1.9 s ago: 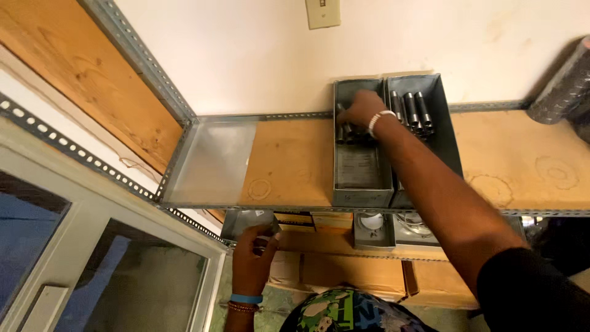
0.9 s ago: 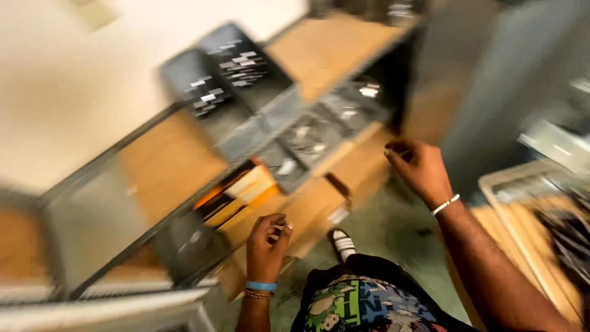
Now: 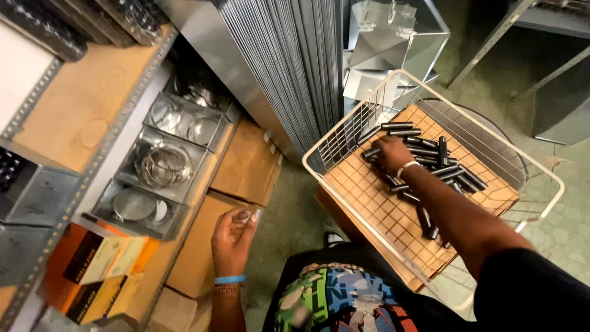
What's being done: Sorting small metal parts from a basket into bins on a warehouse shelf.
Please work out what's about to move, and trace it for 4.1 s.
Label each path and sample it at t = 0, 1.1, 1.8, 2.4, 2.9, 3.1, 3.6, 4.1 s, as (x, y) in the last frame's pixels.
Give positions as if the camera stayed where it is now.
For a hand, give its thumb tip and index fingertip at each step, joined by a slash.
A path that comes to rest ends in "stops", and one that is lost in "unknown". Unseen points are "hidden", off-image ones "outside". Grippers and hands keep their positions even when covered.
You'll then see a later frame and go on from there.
short black threaded pipe: (372, 152) (249, 165) outside hidden hidden hidden hidden hidden
left hand: (252, 218)/(246, 212) outside outside outside (31, 308)/(47, 300) (110, 258)/(115, 252) (217, 206)/(219, 200) (248, 190)/(249, 186)
right hand: (377, 153)/(372, 146) (245, 173)/(248, 163) outside outside (84, 189)/(75, 179) (196, 185)/(194, 171) (364, 176)/(366, 166) (375, 162)/(378, 150)

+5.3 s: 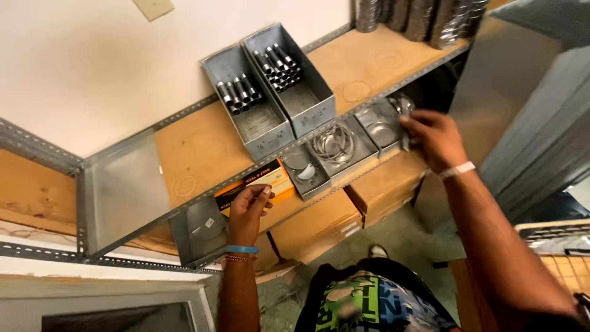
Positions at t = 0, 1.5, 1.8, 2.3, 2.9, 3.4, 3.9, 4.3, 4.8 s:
short black threaded pipe: hidden hidden hidden hidden outside outside (485, 163) (356, 76) hidden
left hand: (267, 189)/(270, 189) (312, 165)/(314, 169) (373, 195)/(375, 195) (441, 233)/(437, 234) (492, 278)/(484, 276) (415, 205)/(415, 202) (291, 162)/(294, 160) (242, 182)/(245, 162) (232, 185)/(231, 178)
right hand: (400, 123)/(403, 119) (416, 109)/(417, 98) (522, 228)/(530, 218) outside outside outside (479, 170)/(486, 165) (352, 82)/(358, 81) (278, 57)/(279, 55)

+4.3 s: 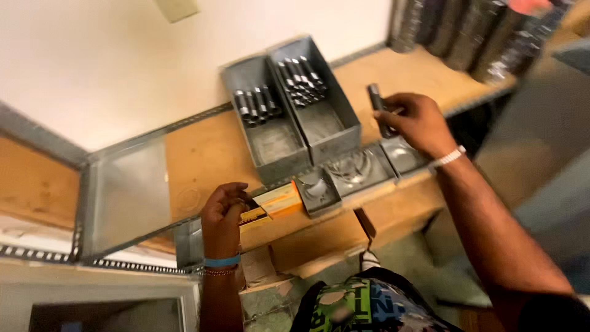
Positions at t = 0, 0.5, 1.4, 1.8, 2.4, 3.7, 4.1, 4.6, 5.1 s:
short black threaded pipe: hidden hidden hidden hidden outside (427, 179) (277, 103) hidden hidden
left hand: (241, 207)/(246, 187) (229, 211)/(229, 202) (363, 224)/(365, 218) (429, 275)/(425, 259) outside (257, 188)/(257, 183) (228, 193)/(231, 189) (206, 238)/(209, 230) (280, 210)/(286, 208)
right hand: (373, 115)/(380, 114) (298, 70)/(299, 68) (474, 209)/(491, 199) outside outside (422, 178)/(426, 179) (268, 104)/(290, 104) (248, 97)/(252, 99) (352, 131)/(352, 121)

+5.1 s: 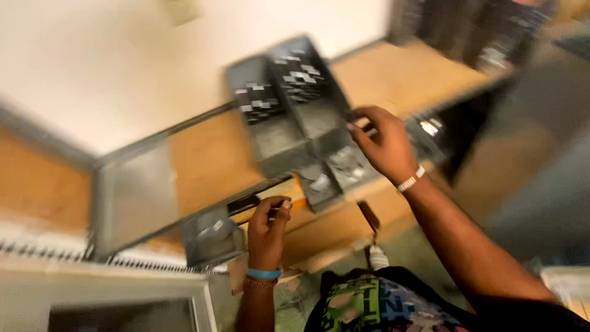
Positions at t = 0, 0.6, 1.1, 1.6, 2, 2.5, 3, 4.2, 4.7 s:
short black threaded pipe: hidden hidden hidden outside outside (448, 166) (296, 76) hidden hidden
left hand: (285, 204)/(291, 202) (469, 263)/(471, 258) outside (472, 304)/(473, 296) (377, 221)/(374, 217) (281, 137)/(277, 138) (226, 104)/(225, 109) (407, 120)/(397, 117) (589, 283)/(571, 268)
right hand: (351, 126)/(350, 117) outside outside outside outside (450, 172)/(446, 162) (290, 82)/(301, 72) (506, 172)/(520, 158) outside

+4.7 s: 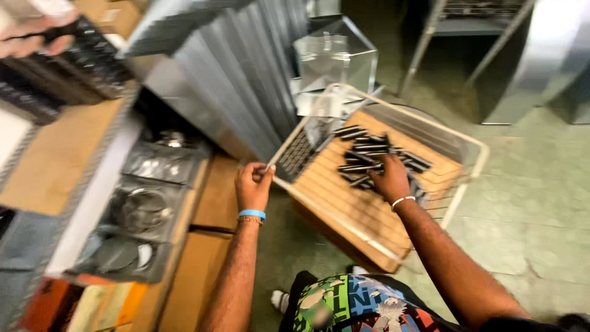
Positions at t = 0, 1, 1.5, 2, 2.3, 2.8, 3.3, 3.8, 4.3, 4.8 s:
short black threaded pipe: hidden (359, 168) (213, 174) (47, 220) outside outside outside hidden hidden hidden
left hand: (275, 169)/(267, 168) (255, 222)/(246, 225) (122, 288)/(117, 291) outside outside outside outside outside (133, 217)/(140, 215) (254, 190)/(253, 189)
right hand: (370, 172)/(376, 158) (355, 178)/(355, 168) (213, 187)/(213, 172) (44, 236)/(46, 216) outside outside outside (27, 184)/(28, 173) (274, 185)/(278, 174) (367, 189)/(374, 180)

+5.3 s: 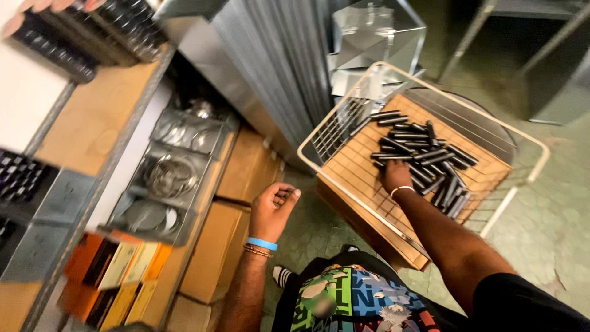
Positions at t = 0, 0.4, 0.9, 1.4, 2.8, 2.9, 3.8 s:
short black threaded pipe: (385, 167) (386, 173) (298, 176) (164, 187) (7, 211) stops
left hand: (298, 192)/(295, 190) (245, 209)/(244, 209) (180, 248)/(181, 245) (41, 291)/(53, 284) (30, 284)/(47, 281) (53, 268)/(67, 264) (267, 193)/(270, 193)
right hand: (385, 172)/(389, 166) (389, 177)/(395, 179) (297, 182)/(302, 175) (165, 192)/(168, 177) (46, 145)/(45, 144) (105, 134)/(106, 129) (421, 183)/(424, 177)

